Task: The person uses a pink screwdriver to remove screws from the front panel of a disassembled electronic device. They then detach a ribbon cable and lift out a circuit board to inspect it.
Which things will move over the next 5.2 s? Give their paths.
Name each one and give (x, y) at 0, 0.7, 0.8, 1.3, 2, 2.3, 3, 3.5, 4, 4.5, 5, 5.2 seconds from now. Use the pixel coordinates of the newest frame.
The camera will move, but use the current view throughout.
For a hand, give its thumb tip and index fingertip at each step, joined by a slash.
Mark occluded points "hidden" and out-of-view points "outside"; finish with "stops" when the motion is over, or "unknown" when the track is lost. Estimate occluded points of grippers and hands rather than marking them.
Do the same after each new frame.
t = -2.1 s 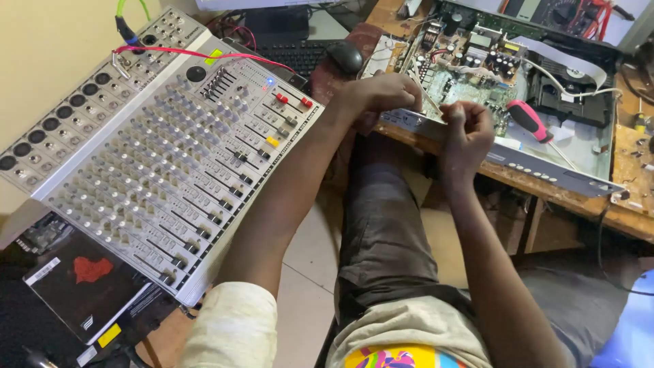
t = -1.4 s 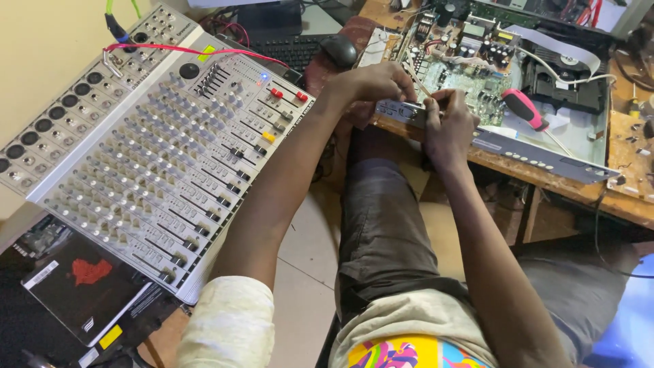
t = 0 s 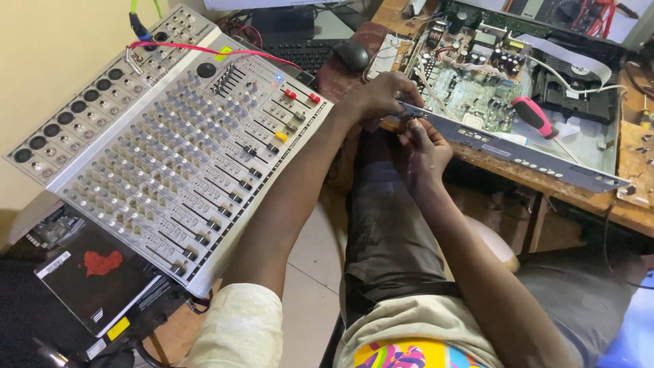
pink-handled screwdriver: (543, 126) (543, 126) (543, 126) (543, 126) (543, 126) (543, 126) (543, 126) (543, 126) (543, 126) (537, 106) (532, 100) (515, 110)
left hand: (406, 113)/(423, 106) (401, 115)/(423, 107) (401, 115)/(424, 108) (400, 114)/(423, 107) (401, 115)/(420, 110) (419, 103)/(432, 108) (429, 121)/(422, 111) (433, 107)/(435, 97) (430, 103)/(427, 99) (429, 101)/(429, 97) (426, 99)/(429, 95) (427, 96)/(429, 94)
right hand: (413, 120)/(417, 121) (406, 111)/(414, 113) (406, 111)/(414, 113) (410, 109)/(419, 115) (408, 112)/(417, 116) (453, 102)/(456, 95) (552, 129)/(548, 122) (451, 107)/(450, 92) (439, 101)/(443, 90) (520, 122)/(533, 109) (542, 95)/(565, 93) (530, 108)/(554, 107)

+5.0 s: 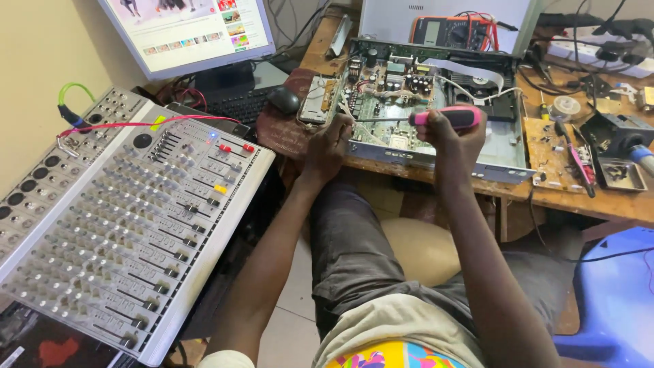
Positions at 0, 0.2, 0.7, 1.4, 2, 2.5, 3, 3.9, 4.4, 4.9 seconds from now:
pink-handled screwdriver: (425, 120) (421, 128) (418, 127) (416, 125) (417, 127) (433, 152) (398, 212) (373, 216) (343, 207) (343, 207)
left hand: (349, 130)/(351, 126) (348, 128)/(350, 125) (348, 128)/(350, 124) (347, 129)/(351, 125) (344, 127)/(352, 122) (340, 134)/(347, 111) (336, 143)/(351, 113) (330, 150)/(355, 124) (331, 148)/(353, 127) (338, 148)/(353, 130)
right hand: (436, 113)/(456, 107) (435, 124)/(456, 118) (427, 121)/(450, 116) (427, 116)/(456, 111) (430, 116)/(455, 115) (462, 160)/(460, 162) (427, 222)/(418, 221) (380, 227)/(370, 211) (346, 216)/(339, 206) (345, 215)/(338, 206)

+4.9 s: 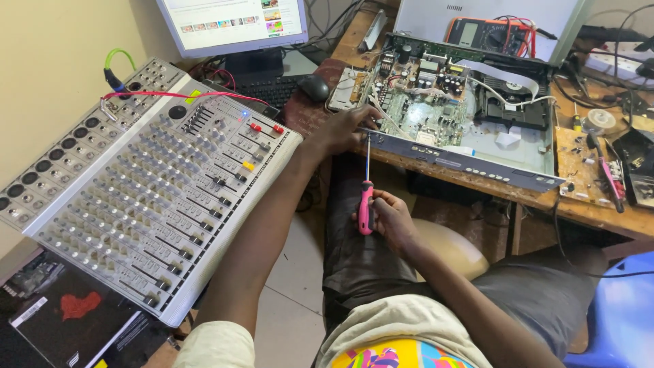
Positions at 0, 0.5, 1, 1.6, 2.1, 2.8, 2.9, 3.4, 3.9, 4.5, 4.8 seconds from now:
right hand: (366, 202)/(360, 192) (365, 202)/(357, 191) (359, 185)/(349, 184) (368, 175)/(361, 178) (369, 177)/(370, 176) (365, 176)/(363, 172) (365, 177)/(363, 173) (364, 176)/(361, 181) (356, 175)/(358, 183) (361, 178)/(359, 179) (373, 179)/(366, 182)

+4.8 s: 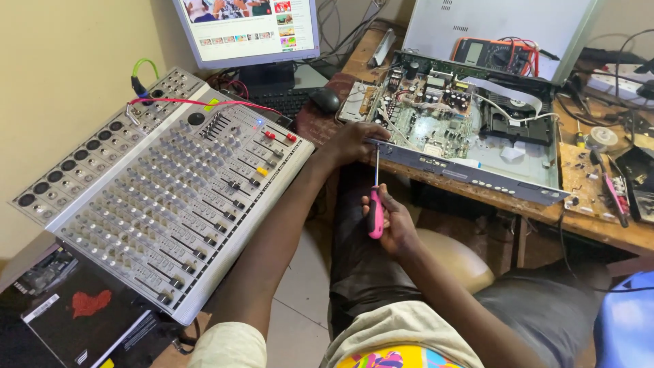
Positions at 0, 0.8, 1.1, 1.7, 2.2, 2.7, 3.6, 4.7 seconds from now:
right hand: (382, 188)/(375, 192) (381, 190)/(377, 193) (388, 185)/(368, 189) (387, 185)/(367, 192) (379, 181)/(371, 193) (379, 178)/(368, 193) (367, 186)/(368, 198) (381, 179)/(370, 189)

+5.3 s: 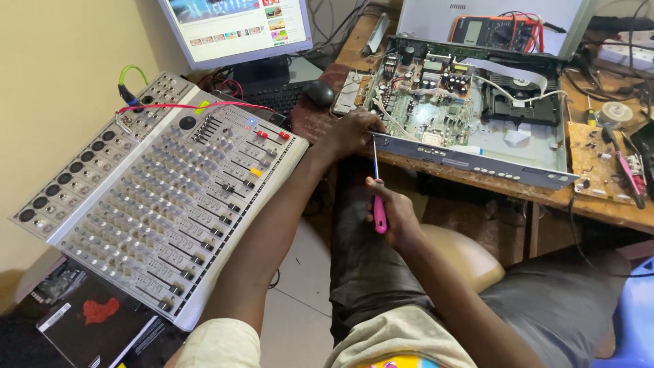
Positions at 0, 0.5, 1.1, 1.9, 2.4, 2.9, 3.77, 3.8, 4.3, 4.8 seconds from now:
pink-handled screwdriver: (378, 191) (377, 190) (370, 189) (375, 188) (378, 188) (372, 188) (412, 174) (418, 169) (466, 121) (441, 137)
left hand: (371, 136)/(381, 132) (371, 138)/(381, 133) (372, 134)/(382, 131) (372, 135)/(384, 131) (372, 133)/(384, 130) (372, 136)/(382, 132) (358, 99)/(366, 84) (353, 95)/(361, 82) (357, 104)/(358, 104) (378, 87)/(374, 85)
right hand: (369, 179)/(371, 190) (387, 177)/(363, 188) (372, 175)/(365, 185) (375, 174)/(371, 187) (385, 175)/(362, 184) (380, 170)/(369, 183) (420, 155)/(400, 165) (423, 151)/(406, 160) (448, 117)/(448, 116) (431, 141)/(440, 127)

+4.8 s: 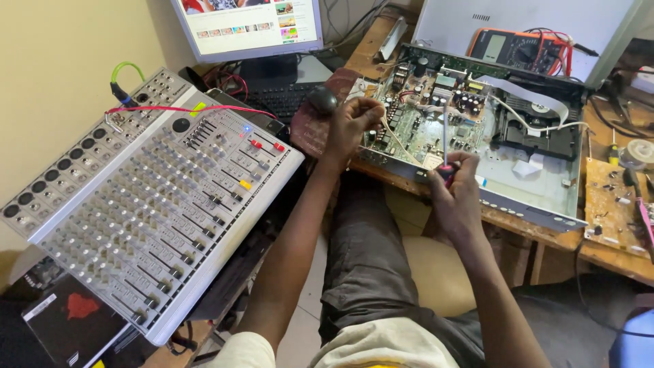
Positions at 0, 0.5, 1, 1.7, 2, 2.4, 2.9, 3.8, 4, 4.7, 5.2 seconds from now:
pink-handled screwdriver: (446, 170) (422, 187) (423, 194) (376, 244) (374, 245) (376, 241) (374, 237) (368, 232) (367, 233) (379, 221) (377, 221)
left hand: (383, 107)/(380, 104) (397, 118)/(403, 108) (396, 123)/(403, 111) (376, 172)/(381, 163) (373, 180)/(380, 175) (382, 174)/(386, 176) (384, 173)/(387, 177) (389, 184)/(383, 191) (391, 178)/(379, 181) (380, 164)/(394, 154) (384, 168)/(394, 153)
right hand: (434, 173)/(445, 159) (407, 186)/(410, 164) (407, 197)/(410, 173) (363, 230)/(359, 228) (361, 232)/(359, 231) (361, 224)/(361, 225) (356, 219)/(357, 222) (359, 222)/(374, 214) (365, 217)/(370, 213) (382, 215)/(377, 208) (379, 207)/(381, 207)

